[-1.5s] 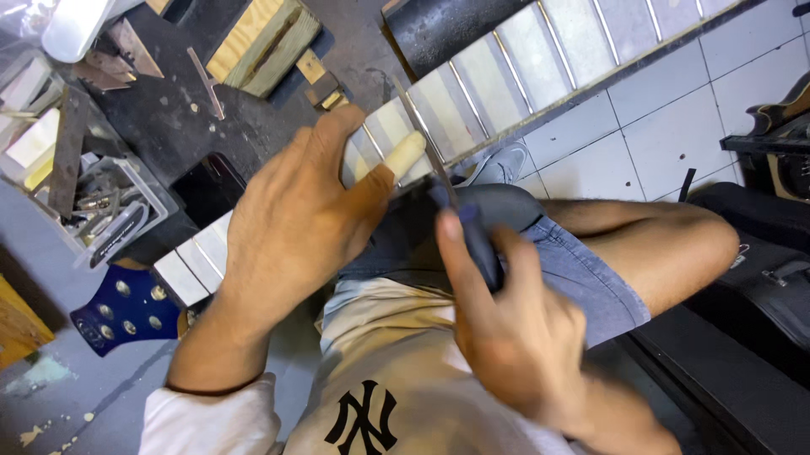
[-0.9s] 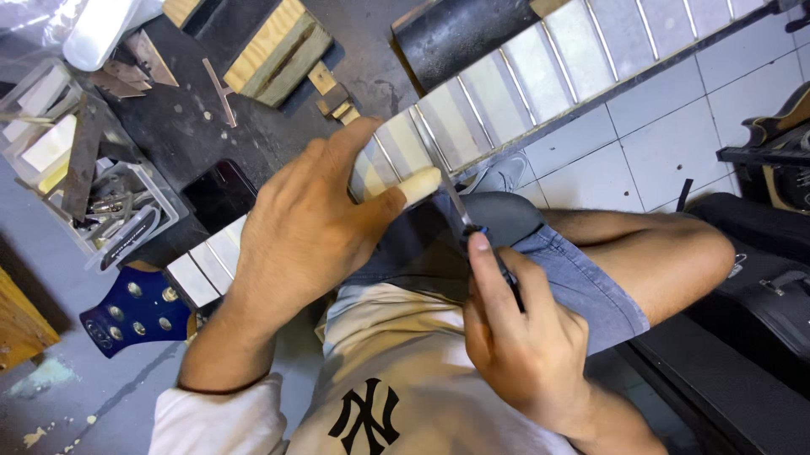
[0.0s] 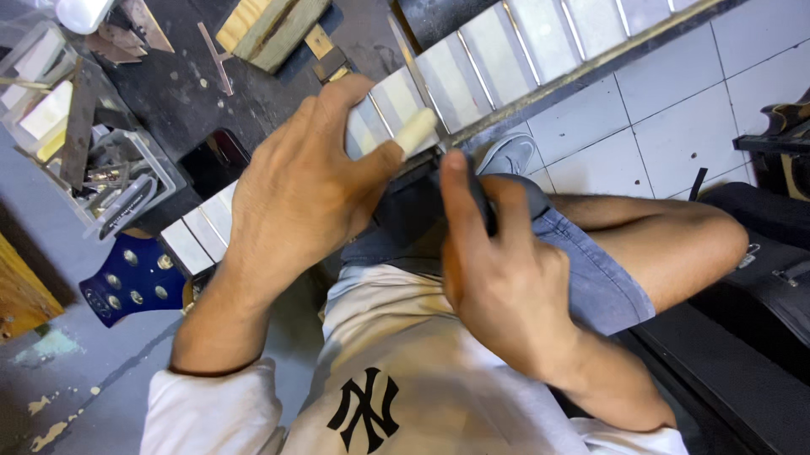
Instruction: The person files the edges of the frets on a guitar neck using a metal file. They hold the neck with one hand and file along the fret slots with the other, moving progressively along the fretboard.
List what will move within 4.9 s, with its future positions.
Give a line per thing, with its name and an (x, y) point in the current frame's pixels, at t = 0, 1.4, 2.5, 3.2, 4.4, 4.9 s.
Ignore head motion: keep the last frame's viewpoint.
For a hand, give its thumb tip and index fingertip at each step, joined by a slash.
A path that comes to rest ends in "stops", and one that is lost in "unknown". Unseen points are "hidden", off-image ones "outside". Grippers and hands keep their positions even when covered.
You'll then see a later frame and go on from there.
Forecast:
metal file with black and blue handle: (438, 134) (458, 157) (468, 178) (455, 154) (471, 185) (478, 201)
left hand: (379, 162)/(384, 145) (393, 155)/(395, 134) (387, 159)/(400, 141) (410, 141)/(380, 90) (418, 157)/(375, 89) (392, 144)/(376, 98)
right hand: (466, 229)/(457, 159) (485, 233)/(478, 181) (491, 243)/(487, 197) (477, 241)/(480, 181) (501, 272)/(472, 209) (502, 270)/(492, 225)

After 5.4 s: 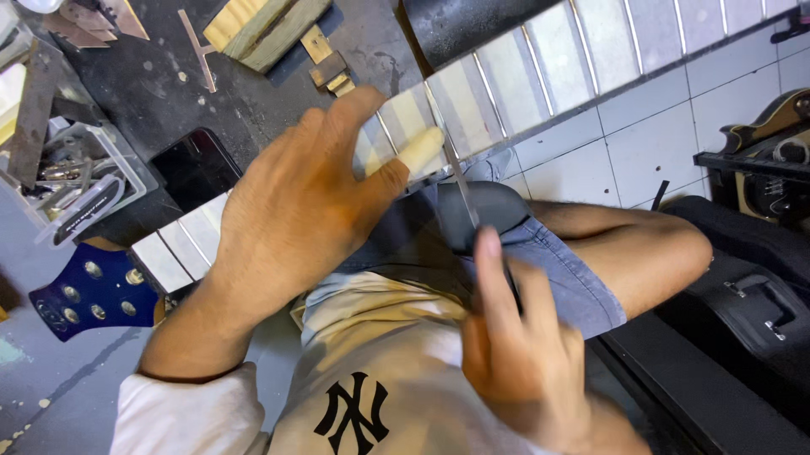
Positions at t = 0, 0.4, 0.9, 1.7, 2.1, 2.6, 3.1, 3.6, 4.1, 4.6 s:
metal file with black and blue handle: (470, 207) (449, 194) (478, 216) (474, 203) (465, 184) (476, 214) (460, 195) (490, 236) (476, 221) (497, 195)
left hand: (405, 160)/(379, 109) (399, 191)/(366, 177) (404, 174)/(380, 101) (406, 152)/(372, 99) (405, 157)/(373, 98) (399, 157)/(370, 103) (383, 177)/(377, 100) (407, 167)/(376, 96) (428, 171)/(378, 108) (404, 180)/(381, 110)
right hand: (482, 310)/(489, 237) (458, 269)/(467, 204) (488, 291)/(494, 244) (484, 276)/(489, 218) (478, 270)/(483, 206) (491, 290)/(495, 240) (479, 277)/(478, 221) (505, 302)/(507, 257) (485, 299)/(491, 249) (522, 274)/(531, 222)

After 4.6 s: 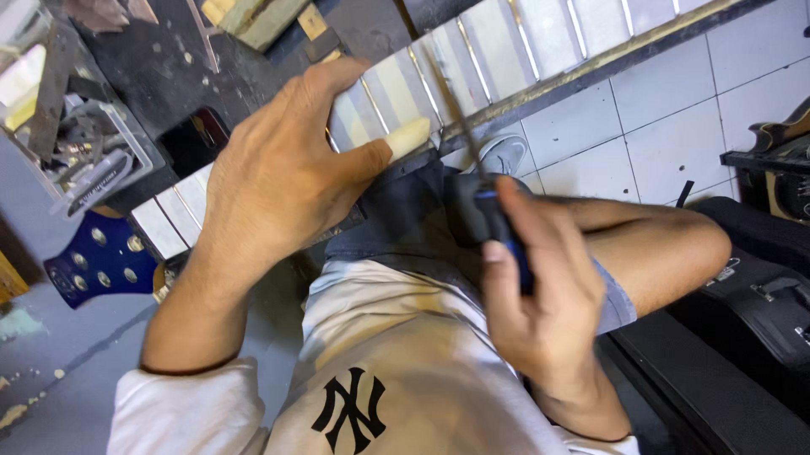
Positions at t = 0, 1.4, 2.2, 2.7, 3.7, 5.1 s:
metal file with black and blue handle: (476, 162) (473, 162) (470, 154) (450, 138) (454, 156) (490, 212)
left hand: (385, 149)/(360, 77) (387, 137)/(371, 68) (384, 143)/(370, 73) (392, 136)/(367, 80) (397, 119)/(372, 84) (413, 129)/(376, 71)
right hand: (500, 243)/(510, 189) (503, 238)/(508, 186) (498, 233)/(501, 175) (476, 220)/(471, 158) (476, 240)/(476, 173) (538, 279)/(521, 221)

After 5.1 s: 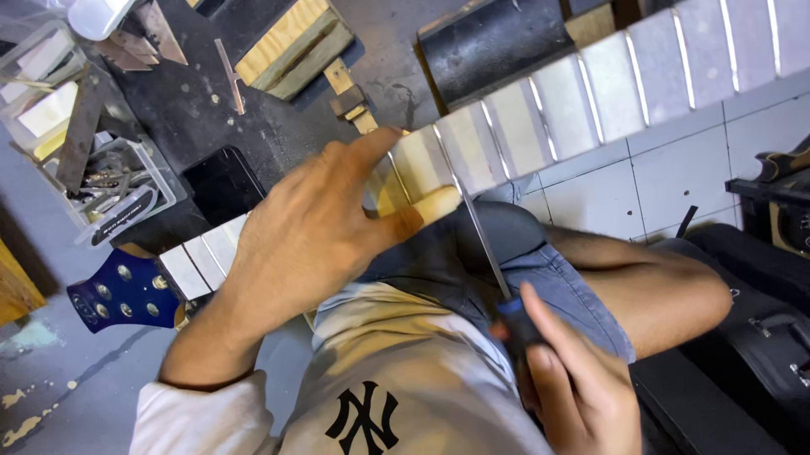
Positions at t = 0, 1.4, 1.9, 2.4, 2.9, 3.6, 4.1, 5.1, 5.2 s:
metal file with black and blue handle: (499, 278) (475, 208) (481, 263) (494, 257) (456, 176) (491, 275) (486, 202) (483, 225) (484, 233)
left hand: (431, 208)/(396, 136) (413, 217)/(394, 141) (419, 208)/(389, 146) (405, 226)/(393, 215) (418, 207)/(392, 136) (421, 211)/(385, 139) (410, 221)/(396, 152) (398, 223)/(396, 222) (396, 221)/(400, 221)
right hand: (543, 351)/(528, 288) (511, 278)/(504, 221) (512, 333)/(503, 281) (533, 334)/(526, 283) (495, 256)/(482, 190) (525, 350)/(515, 292) (524, 283)/(516, 222) (517, 298)/(511, 244) (515, 310)/(511, 253)

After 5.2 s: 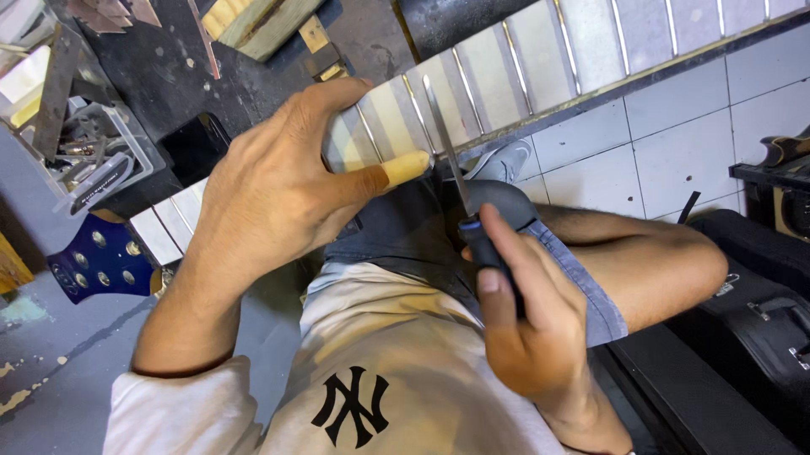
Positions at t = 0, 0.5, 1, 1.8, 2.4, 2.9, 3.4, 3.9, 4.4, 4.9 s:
metal file with black and blue handle: (462, 192) (456, 212) (472, 192) (457, 228) (442, 154) (446, 177) (434, 174) (436, 145) (435, 196) (453, 198)
left hand: (373, 182)/(376, 182) (386, 169)/(364, 98) (381, 177)/(370, 179) (394, 178)/(349, 182) (386, 157)/(369, 94) (381, 167)/(367, 100) (380, 184)/(348, 177) (351, 175)/(379, 159) (378, 185)/(366, 178) (363, 173)/(413, 148)
right hand: (493, 271)/(490, 214) (486, 290)/(482, 232) (500, 273)/(502, 213) (484, 301)/(473, 246) (453, 267)/(448, 190) (464, 293)/(451, 216) (447, 286)/(444, 205) (453, 249)/(446, 173) (454, 285)/(445, 226) (463, 285)/(466, 224)

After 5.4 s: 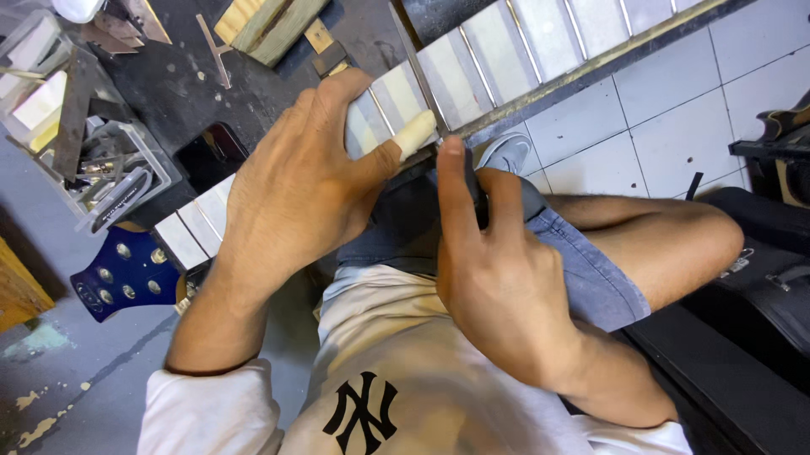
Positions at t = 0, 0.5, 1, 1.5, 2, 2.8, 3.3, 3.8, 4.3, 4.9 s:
metal file with black and blue handle: (438, 121) (454, 156) (560, 157) (558, 187) (489, 199) (471, 190) (476, 199) (472, 175) (455, 130) (457, 141)
left hand: (370, 167)/(388, 146) (394, 145)/(372, 88) (388, 169)/(392, 125) (414, 157)/(364, 91) (385, 161)/(411, 162) (377, 171)/(404, 158) (363, 170)/(420, 144) (392, 155)/(415, 147) (383, 147)/(403, 132) (395, 141)/(383, 92)
right hand: (468, 222)/(454, 146) (486, 282)/(461, 188) (552, 235)/(573, 175) (577, 276)/(599, 222) (530, 268)/(524, 217) (490, 258)/(487, 212) (504, 270)/(493, 223) (514, 242)/(504, 192) (501, 202)/(486, 141) (487, 222)/(477, 155)

